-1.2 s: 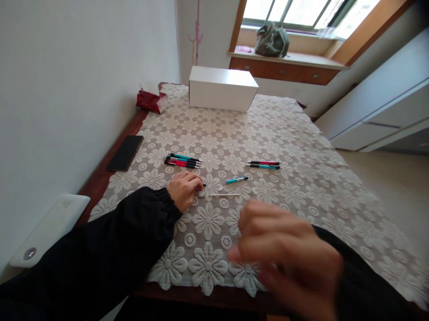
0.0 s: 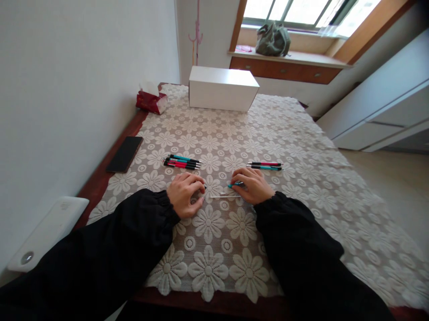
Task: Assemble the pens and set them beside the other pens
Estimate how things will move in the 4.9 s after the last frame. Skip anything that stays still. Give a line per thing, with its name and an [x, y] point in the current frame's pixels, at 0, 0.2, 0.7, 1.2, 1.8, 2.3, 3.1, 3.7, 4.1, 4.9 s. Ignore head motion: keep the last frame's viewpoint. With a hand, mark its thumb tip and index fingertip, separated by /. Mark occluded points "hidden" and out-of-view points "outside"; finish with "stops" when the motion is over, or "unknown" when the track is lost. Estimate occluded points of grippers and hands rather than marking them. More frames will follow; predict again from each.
thin white ink refill: [225, 197] [225, 197] [225, 197] [220, 196] [220, 196] [220, 196] [220, 197] [221, 196] [216, 200] [219, 193]
right hand: [233, 185]/[232, 185] [233, 187]/[233, 187] [235, 196]/[235, 197] [230, 197]/[230, 199] [230, 198]/[230, 199] [230, 197]/[231, 199] [230, 197]/[232, 199] [230, 197]/[231, 199] [223, 204]/[217, 203] [230, 197]/[228, 198]

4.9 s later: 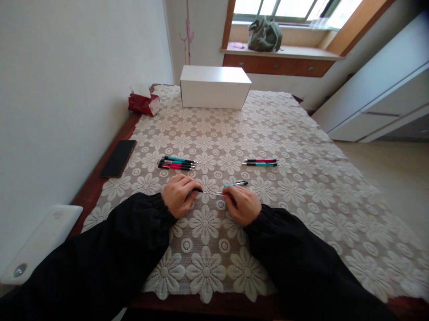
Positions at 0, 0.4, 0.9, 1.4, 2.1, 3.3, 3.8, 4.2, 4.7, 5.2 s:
black pen grip section: [198, 190] [199, 192] [199, 193] [205, 200] [205, 201] [200, 196] [197, 193] [199, 194] stops
left hand: [197, 191]/[201, 190] [199, 194]/[202, 193] [199, 194]/[202, 193] [204, 203]/[209, 200] [205, 204]/[210, 201] [200, 199]/[204, 198] [198, 197]/[201, 195] [198, 197]/[202, 196] stops
right hand: [226, 196]/[224, 198] [225, 197]/[222, 198] [224, 197]/[221, 198] [219, 202]/[215, 204] [218, 202]/[220, 208] [225, 194]/[218, 188] [225, 194]/[223, 195] stops

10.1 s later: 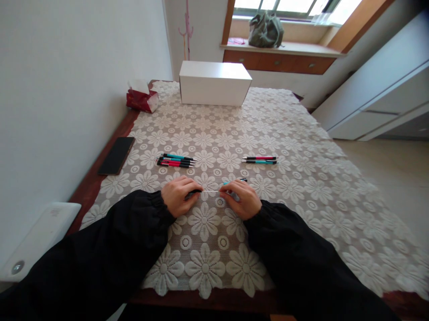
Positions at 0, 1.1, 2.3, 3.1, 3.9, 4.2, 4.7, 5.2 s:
teal pen barrel: [235, 181] [235, 181] [217, 207] [234, 202] [222, 192] [223, 190] [223, 192] [215, 199]
black pen grip section: [197, 191] [191, 186] [191, 186] hidden [196, 187] [197, 188] [199, 191] [203, 199]
left hand: [199, 193]/[202, 192] [212, 214]/[212, 213] [211, 209]/[208, 208] [204, 199]/[204, 197] [195, 190]/[196, 188] [196, 191]/[197, 189] [198, 193]/[201, 192] [205, 202]/[207, 198]
right hand: [221, 193]/[221, 194] [211, 212]/[212, 211] [212, 212]/[209, 208] [232, 194]/[228, 187] [222, 193]/[217, 191] [222, 193]/[217, 190] [221, 193]/[217, 191] [214, 202]/[212, 199]

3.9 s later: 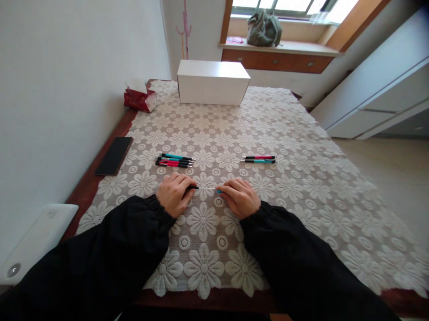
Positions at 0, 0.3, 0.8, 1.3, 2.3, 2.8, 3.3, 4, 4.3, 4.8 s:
teal pen barrel: [221, 192] [221, 190] [221, 192] [213, 199] [214, 203] [211, 203] [215, 200] [214, 202] [215, 203] [212, 199]
black pen grip section: [194, 187] [196, 188] [197, 190] [201, 199] [202, 202] [204, 203] [203, 198] [204, 201] [204, 203] [202, 198]
thin white ink refill: [207, 188] [208, 188] [209, 190] [207, 199] hidden hidden hidden hidden hidden hidden
left hand: [194, 190]/[195, 188] [195, 191]/[196, 189] [197, 193]/[200, 191] [204, 201]/[206, 198] [205, 205]/[206, 203] [205, 205]/[208, 204] [203, 199]/[201, 198] [201, 199]/[192, 207] [199, 198]/[188, 210] [205, 203]/[201, 199]
right hand: [221, 193]/[216, 191] [221, 192]/[216, 189] [220, 193]/[215, 190] [213, 201]/[210, 199] [212, 205]/[210, 204] [211, 205]/[211, 205] [212, 202]/[212, 202] stops

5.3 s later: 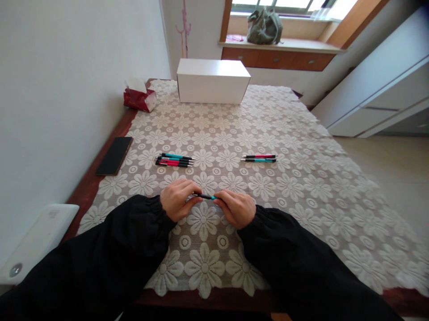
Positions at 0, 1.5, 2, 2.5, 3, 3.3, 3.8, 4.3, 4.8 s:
teal pen barrel: [214, 198] [214, 199] [214, 199] [215, 200] [215, 201] [224, 203] [220, 204] [220, 207] [257, 171]
black pen grip section: [204, 196] [206, 198] [206, 198] [206, 198] [205, 199] [205, 196] [206, 199] [208, 205] [244, 171]
left hand: [203, 198]/[198, 197] [202, 198]/[198, 199] [202, 199]/[199, 202] [204, 201]/[200, 199] [203, 200]/[198, 200] [202, 196]/[199, 194] [204, 202]/[201, 200] [205, 205]/[203, 204] [200, 195]/[202, 189]
right hand: [215, 200]/[214, 200] [214, 201]/[213, 201] [214, 202]/[212, 202] [214, 202]/[213, 201] [212, 203]/[214, 207] [217, 208]/[212, 206] [216, 212]/[230, 220] [214, 213]/[236, 217] [258, 176]/[251, 168]

